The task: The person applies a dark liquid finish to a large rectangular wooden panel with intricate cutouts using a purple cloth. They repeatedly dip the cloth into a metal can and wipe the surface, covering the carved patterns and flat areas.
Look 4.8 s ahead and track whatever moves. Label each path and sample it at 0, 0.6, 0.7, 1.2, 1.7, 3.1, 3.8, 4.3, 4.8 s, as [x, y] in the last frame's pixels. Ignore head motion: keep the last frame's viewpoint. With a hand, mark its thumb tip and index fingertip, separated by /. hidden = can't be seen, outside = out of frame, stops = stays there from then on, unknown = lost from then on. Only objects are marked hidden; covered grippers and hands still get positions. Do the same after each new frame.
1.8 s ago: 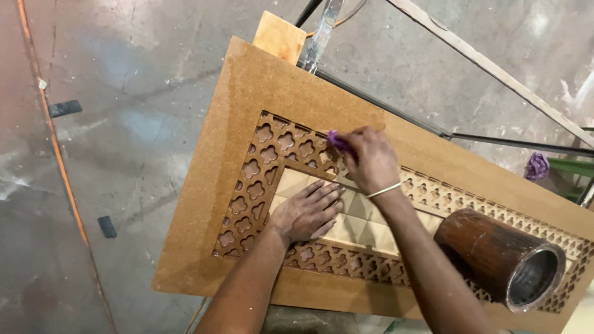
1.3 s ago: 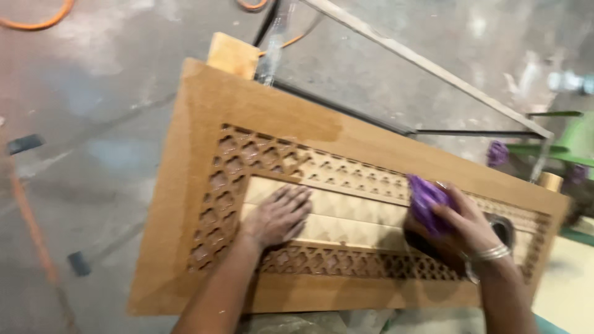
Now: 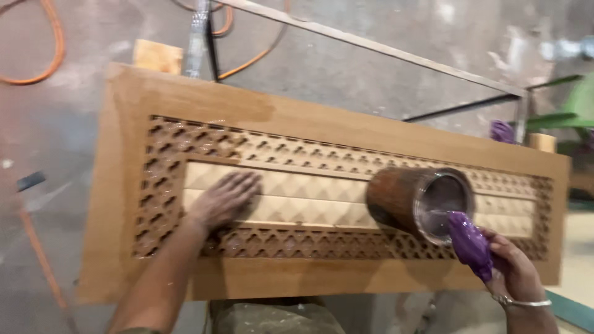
wet purple cloth: [470, 245] [233, 149] [233, 150] [236, 150] [245, 144] [255, 157] [254, 157] [266, 168] [268, 171]
left hand: [240, 204]/[258, 180] [255, 217]/[267, 197] [257, 218]/[269, 199] [259, 218]/[269, 199] [258, 216]/[269, 194] [257, 216]/[270, 196] [256, 218]/[268, 198] [256, 215]/[268, 194] [252, 213]/[266, 194]
right hand: [491, 246]/[472, 231] [231, 160]/[228, 147] [229, 161]/[228, 148] [236, 161]/[236, 150] [244, 154]/[247, 143] [252, 157]/[260, 148] [253, 166]/[252, 153] [261, 179]/[262, 167] [272, 174]/[276, 170]

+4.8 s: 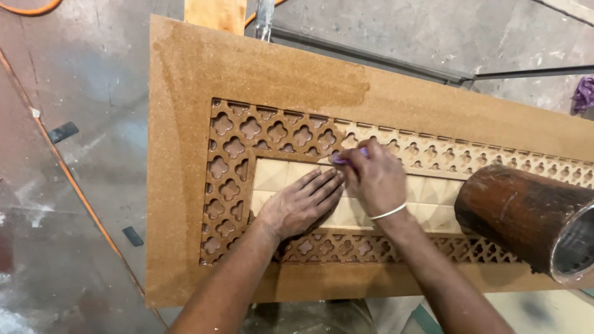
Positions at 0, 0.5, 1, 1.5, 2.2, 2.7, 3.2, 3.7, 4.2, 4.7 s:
wet purple cloth: [345, 158] [343, 156] [363, 158] [323, 147] [357, 157] [382, 164] [248, 128] [516, 224] [554, 232] [586, 238]
brown-stained metal can: [527, 221] [527, 221] [527, 221] [527, 221] [527, 221] [527, 221] [527, 221] [527, 221] [527, 221] [526, 208]
left hand: [323, 207]/[341, 185] [323, 207]/[327, 196] [321, 209]/[322, 202] [323, 211]/[323, 200] [317, 208]/[322, 200] [322, 213]/[319, 207] [308, 195]/[309, 216] [319, 204]/[324, 193] [324, 185]/[313, 177] [503, 212]/[479, 162]
right hand: [350, 163]/[354, 157] [334, 166]/[343, 156] [350, 158]/[354, 146] [315, 159]/[319, 147] [352, 170]/[353, 153] [370, 176]/[366, 164] [263, 153]/[236, 134] [519, 236]/[537, 210] [513, 197]/[520, 185] outside/[581, 220]

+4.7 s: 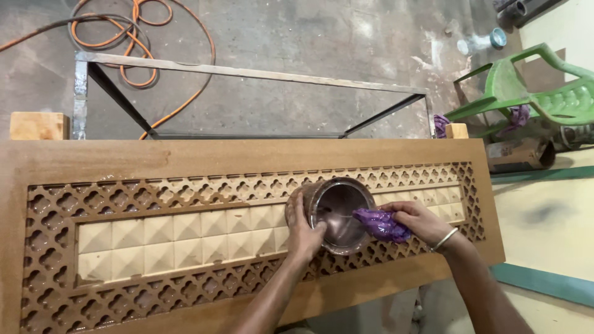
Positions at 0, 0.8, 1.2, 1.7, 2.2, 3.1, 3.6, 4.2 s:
wet purple cloth: [382, 225] [423, 236] [288, 206] [179, 201] [182, 203] [182, 191] [194, 196] [190, 194]
brown-stained metal can: [332, 214] [368, 214] [366, 223] stops
left hand: [322, 224]/[293, 191] [372, 221]/[335, 194] [266, 242]/[263, 235] [154, 228]/[141, 201] [160, 230]/[149, 201] stops
right hand: [391, 216]/[376, 212] [438, 233]/[424, 218] [291, 211]/[286, 194] [178, 208]/[179, 197] [178, 213]/[180, 204] [186, 201]/[181, 187] [195, 204]/[194, 190] [187, 187]/[196, 185]

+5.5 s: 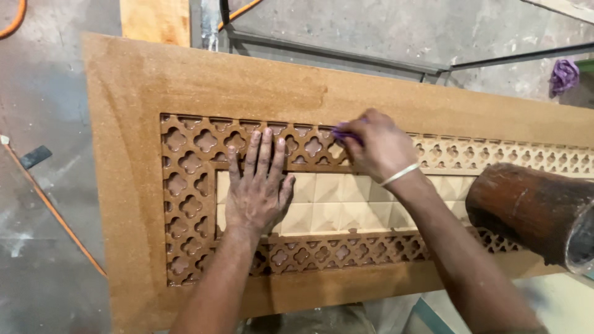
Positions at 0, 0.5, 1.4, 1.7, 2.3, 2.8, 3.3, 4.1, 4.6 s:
wet purple cloth: [344, 134] [340, 149] [342, 147] [360, 152] [334, 159] [327, 166] [347, 169] [357, 155] [362, 148]
left hand: [292, 176]/[279, 137] [293, 177]/[280, 138] [293, 176]/[280, 137] [293, 178]/[280, 139] [293, 176]/[279, 137] [291, 176]/[277, 137] [290, 177]/[278, 137] [288, 176]/[277, 139] [447, 329]/[470, 305]
right hand: [349, 142]/[348, 136] [336, 149]/[347, 147] [345, 173]/[340, 157] [362, 165]/[365, 136] [327, 167]/[335, 152] [323, 169]/[325, 163] [347, 170]/[355, 161] [358, 159]/[365, 153] [362, 142]/[373, 141]

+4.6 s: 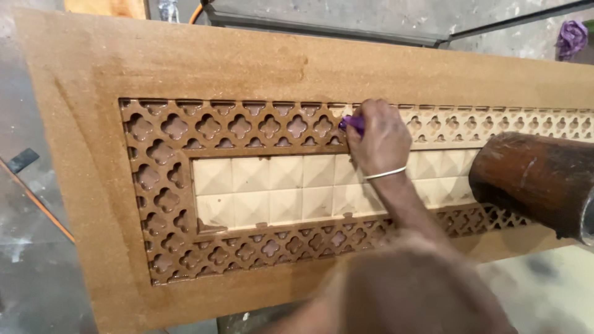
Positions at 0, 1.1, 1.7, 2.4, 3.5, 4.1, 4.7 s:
wet purple cloth: [353, 124] outside outside [359, 140] [365, 111] [365, 115] [372, 109]
left hand: [449, 317]/[474, 289] [316, 152]/[302, 115] [302, 143]/[281, 107] stops
right hand: [353, 118]/[365, 116] outside [592, 203]/[580, 181] [357, 151]/[354, 138] [355, 116]/[353, 103] [370, 120]/[366, 106] [368, 107]/[377, 101]

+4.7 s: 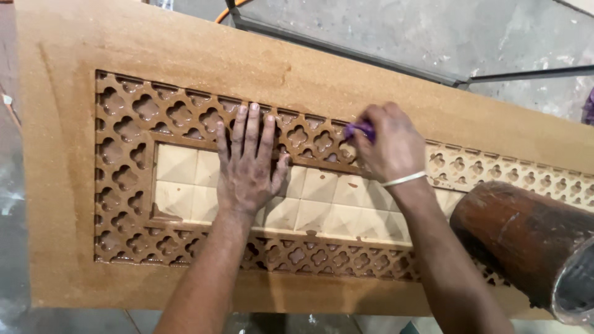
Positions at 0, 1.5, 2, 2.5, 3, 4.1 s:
wet purple cloth: [359, 132] [353, 144] [379, 145] [375, 150] [371, 146] [381, 147]
left hand: [286, 153]/[269, 114] [286, 155]/[269, 113] [288, 153]/[274, 112] [323, 149]/[309, 110] stops
right hand: [355, 129]/[366, 125] [353, 170]/[342, 148] [373, 156]/[377, 134] [376, 160]/[378, 152] [362, 156]/[372, 142] [375, 159]/[378, 147]

